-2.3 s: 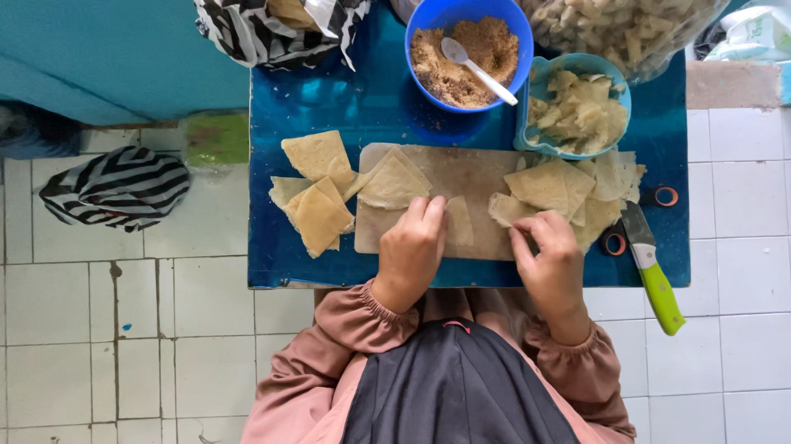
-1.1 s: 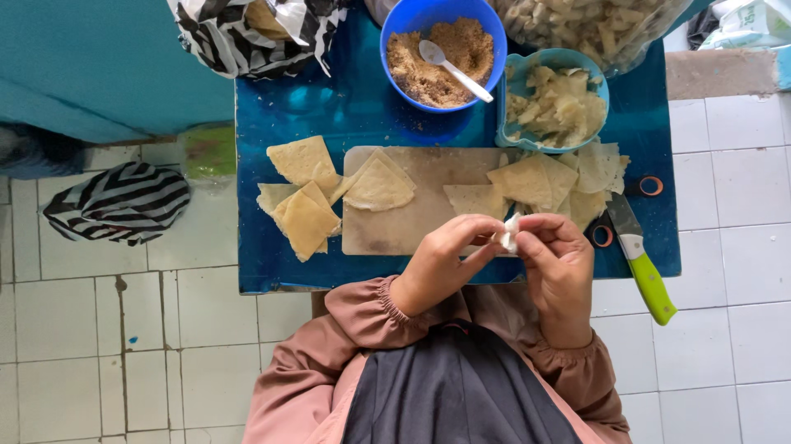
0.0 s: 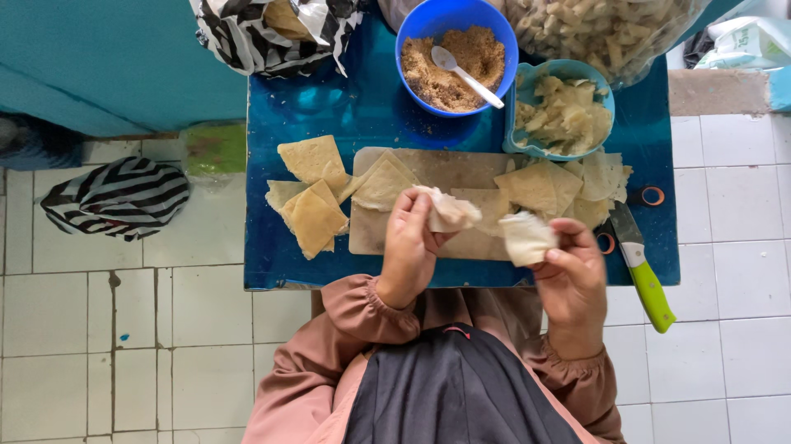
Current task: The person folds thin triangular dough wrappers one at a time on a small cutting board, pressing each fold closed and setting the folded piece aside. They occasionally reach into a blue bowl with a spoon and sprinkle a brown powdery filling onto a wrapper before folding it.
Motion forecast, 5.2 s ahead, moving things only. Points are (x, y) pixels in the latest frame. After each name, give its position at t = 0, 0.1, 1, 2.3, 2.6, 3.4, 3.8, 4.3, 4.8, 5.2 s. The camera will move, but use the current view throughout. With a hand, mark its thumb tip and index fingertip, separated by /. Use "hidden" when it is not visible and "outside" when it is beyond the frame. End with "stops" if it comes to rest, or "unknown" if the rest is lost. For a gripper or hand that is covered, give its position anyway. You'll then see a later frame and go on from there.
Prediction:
thin triangular dough wrapper: (451, 212) (434, 206) (392, 217) (472, 248) (459, 250) (464, 267) (461, 246) (467, 229) (466, 220) (472, 218)
thin triangular dough wrapper: (483, 207) (483, 207) (452, 205) (459, 208) (459, 208) (459, 208) (459, 208) (459, 208) hidden hidden
pale dough wrapper piece: (528, 238) (569, 238) (582, 199) hidden hidden hidden hidden hidden hidden hidden
left hand: (422, 196)/(434, 194) (406, 192)/(420, 188) (393, 200)/(406, 173) (458, 246)/(458, 235) (454, 253)/(457, 231) (468, 286)/(466, 256) (452, 248)/(459, 238) (452, 222)/(449, 214) (452, 217)/(435, 198) (458, 215)/(448, 206)
right hand: (555, 251)/(560, 222) (580, 241)/(588, 221) (466, 233)/(454, 213) (473, 261)/(479, 232) (479, 257)/(482, 248) (475, 276)/(475, 240) (489, 264)/(478, 241) (488, 232)/(490, 234) (516, 200)/(524, 189) (517, 155)/(521, 141)

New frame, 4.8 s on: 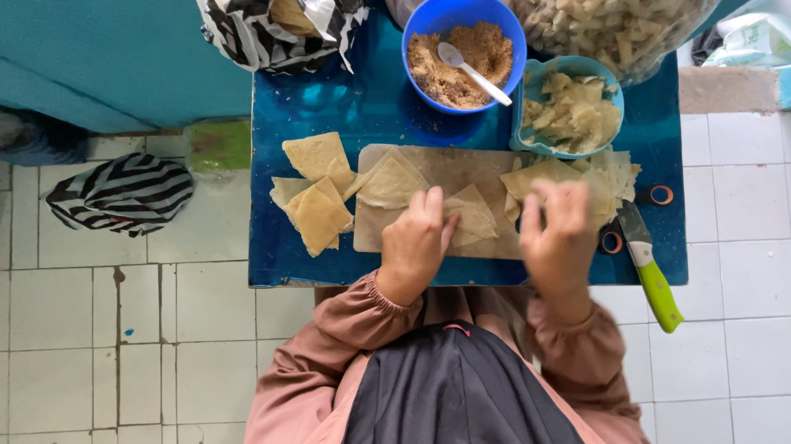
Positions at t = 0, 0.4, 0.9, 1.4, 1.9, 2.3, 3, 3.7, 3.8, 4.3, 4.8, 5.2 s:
white plastic spoon: (472, 73) (472, 73) (472, 73) (472, 73) (472, 73) (472, 73) (475, 44) (530, 45) (534, 56) (529, 221) (495, 239) (516, 26)
left hand: (457, 215)/(440, 196) (463, 213)/(453, 204) (463, 213)/(439, 207) (459, 209)/(436, 206) (460, 209)/(439, 203) (459, 211)/(454, 201) (455, 215)/(459, 191) (453, 214)/(453, 190) (451, 215)/(449, 190) (449, 215)/(449, 192) (456, 215)/(455, 188) (460, 217)/(463, 193)
right hand: (522, 198)/(530, 188) (523, 153)/(528, 139) (524, 158)/(527, 148) (508, 208)/(482, 181) (504, 206)/(470, 183) (546, 169)/(541, 133) (487, 31)/(487, 29) (577, 24)/(552, 31) (584, 38)/(559, 44) (564, 224)/(542, 216) (510, 273)/(501, 259) (526, 54)/(527, 38)

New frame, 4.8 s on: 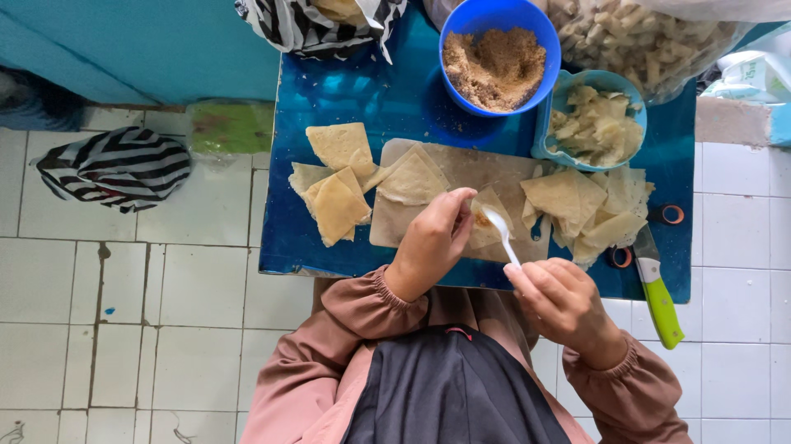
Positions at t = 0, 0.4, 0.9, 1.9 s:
white plastic spoon: (507, 244) (550, 37) (500, 78) (500, 78)
left hand: (471, 217)/(473, 191) (474, 220)/(480, 197) (483, 227)/(477, 219) (462, 247)/(473, 221)
right hand: (521, 279)/(514, 264) (562, 65)/(565, 49) (498, 231)/(509, 226) (495, 246)/(491, 228)

